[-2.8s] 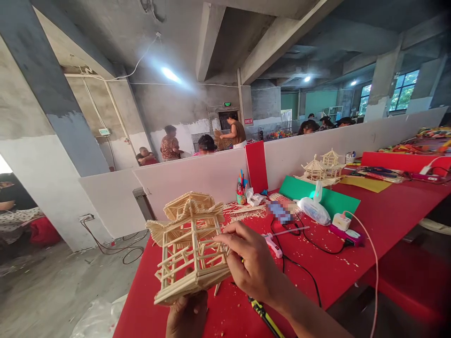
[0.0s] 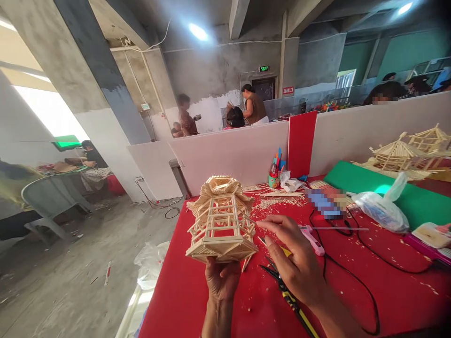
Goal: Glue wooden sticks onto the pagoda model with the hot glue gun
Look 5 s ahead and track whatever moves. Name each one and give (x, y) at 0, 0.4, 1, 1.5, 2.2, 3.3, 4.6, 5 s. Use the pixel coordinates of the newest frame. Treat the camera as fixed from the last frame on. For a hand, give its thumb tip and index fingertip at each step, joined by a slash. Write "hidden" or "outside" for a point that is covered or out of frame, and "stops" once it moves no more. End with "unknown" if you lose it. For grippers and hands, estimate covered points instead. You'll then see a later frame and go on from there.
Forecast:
wooden stick pagoda model: (222, 219) (214, 219) (223, 217) (225, 221) (221, 221) (212, 224) hidden hidden
pink hot glue gun: (311, 239) (311, 239) (305, 233) (305, 233) (300, 207) (269, 204) (269, 203) (284, 204)
left hand: (213, 256)/(214, 246) (206, 260)/(212, 244) (219, 258)/(216, 246) (221, 260)/(219, 251) (221, 260)/(217, 249) (226, 260)/(222, 262) unknown
right hand: (270, 239)/(257, 224) (261, 248)/(251, 238) (315, 247)/(311, 236) (315, 244)/(312, 241) (299, 222)/(297, 218) (280, 214)/(280, 207) (284, 215)/(280, 202) (285, 217)/(292, 209)

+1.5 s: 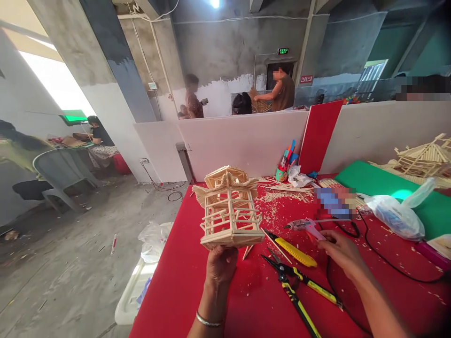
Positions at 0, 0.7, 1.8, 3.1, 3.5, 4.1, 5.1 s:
wooden stick pagoda model: (230, 208) (226, 208) (216, 209) hidden hidden (219, 208) (218, 208)
pink hot glue gun: (309, 228) (314, 202) (281, 195) (282, 194) (298, 196) (311, 208) (317, 211)
left hand: (223, 245)/(221, 237) (223, 245)/(220, 235) (229, 245)/(224, 247) unknown
right hand: (318, 239)/(315, 236) (312, 217)/(308, 212) (291, 207)/(293, 199) (295, 208)/(293, 194) (296, 210)/(305, 202) (306, 219)/(320, 212) (313, 222)/(324, 211)

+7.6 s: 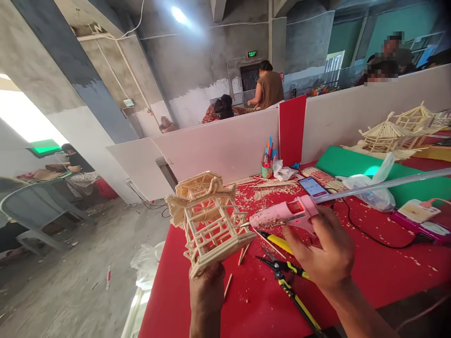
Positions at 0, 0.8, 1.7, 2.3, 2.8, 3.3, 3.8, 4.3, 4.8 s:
pink hot glue gun: (289, 212) (255, 212) (252, 214) (252, 214) (266, 208) (270, 207) (271, 208) (269, 211) (265, 211)
left hand: (215, 259)/(205, 249) (219, 262)/(216, 258) (219, 264)/(215, 262) (220, 265)/(215, 263) (220, 263)/(214, 258) (217, 262)/(211, 256) (215, 260)/(211, 257) (216, 259)/(210, 255) (223, 257)/(217, 255)
right hand: (288, 221)/(296, 204) (263, 219)/(262, 208) (260, 220)/(260, 209) (261, 222)/(261, 210) (272, 218)/(274, 207) (277, 217)/(279, 207) (277, 215)/(279, 204) (278, 217)/(278, 208) (270, 219)/(271, 206)

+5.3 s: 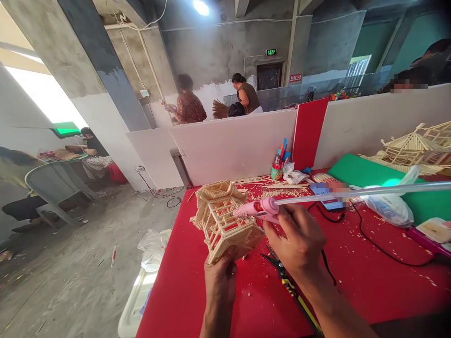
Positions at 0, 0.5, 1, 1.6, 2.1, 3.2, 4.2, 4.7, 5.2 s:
wooden stick pagoda model: (224, 220) (217, 218) (212, 218) (212, 217) (209, 215) (216, 212) stops
pink hot glue gun: (261, 208) (279, 205) (261, 194) (272, 197) (283, 198) (277, 209) (279, 206) (281, 206) (281, 211)
left hand: (235, 248)/(228, 246) (231, 250)/(224, 249) (228, 260)/(224, 255) (227, 258)/(231, 259) (225, 256)/(229, 256) (232, 251)/(230, 253) (223, 249)/(211, 244) stops
right hand: (271, 215)/(271, 207) (286, 213)/(285, 199) (276, 201)/(271, 192) (284, 206)/(281, 197) (287, 209)/(289, 202) (272, 221)/(279, 222) (279, 217)/(286, 212) (282, 216)/(291, 208) (283, 221)/(289, 210)

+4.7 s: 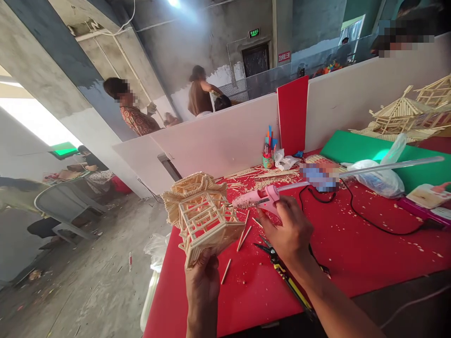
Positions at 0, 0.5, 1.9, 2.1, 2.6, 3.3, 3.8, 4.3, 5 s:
wooden stick pagoda model: (202, 216) (202, 216) (202, 219) (201, 220) (199, 221) (196, 222) (191, 222) (188, 223) (183, 222)
pink hot glue gun: (261, 198) (260, 203) (249, 206) (250, 207) (247, 214) (245, 216) (246, 220) (252, 220) (250, 223)
left hand: (209, 248)/(198, 242) (209, 247)/(200, 242) (216, 249)/(207, 247) (215, 248)/(207, 247) (218, 247)/(212, 250) (218, 247)/(213, 247) (218, 245)/(213, 246) (217, 245)/(213, 247) (213, 247)/(211, 246)
right hand: (263, 208)/(270, 200) (264, 213)/(267, 202) (258, 211)/(257, 198) (257, 210)/(257, 197) (253, 211)/(252, 202) (248, 217)/(248, 207) (250, 218)/(249, 210) (252, 221)/(252, 211) (248, 228)/(249, 214)

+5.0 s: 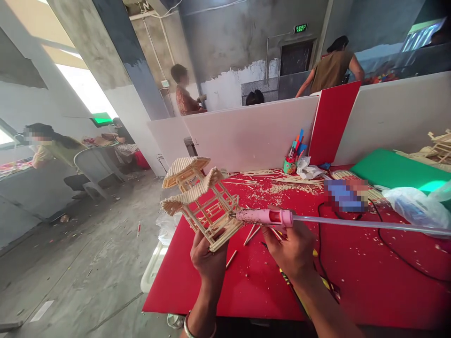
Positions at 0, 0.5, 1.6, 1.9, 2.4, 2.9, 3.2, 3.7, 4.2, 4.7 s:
wooden stick pagoda model: (202, 202) (198, 195) (220, 182) (223, 182) (223, 178) (221, 178) (219, 180) (216, 182) (219, 184) (219, 185)
pink hot glue gun: (268, 218) (271, 229) (255, 210) (261, 206) (264, 212) (271, 214) (276, 215) (277, 213) stops
left hand: (226, 231)/(224, 230) (224, 228)/(225, 230) (219, 214)/(224, 221) (220, 213)/(226, 220) (219, 217)/(225, 222) (220, 216)/(224, 224) (219, 215)/(223, 224) (220, 212)/(221, 222) (224, 214)/(225, 224) (224, 216)/(225, 224)
right hand: (265, 223)/(270, 209) (265, 228)/(268, 217) (266, 208)/(259, 200) (265, 212)/(264, 205) (258, 221)/(261, 224) unknown

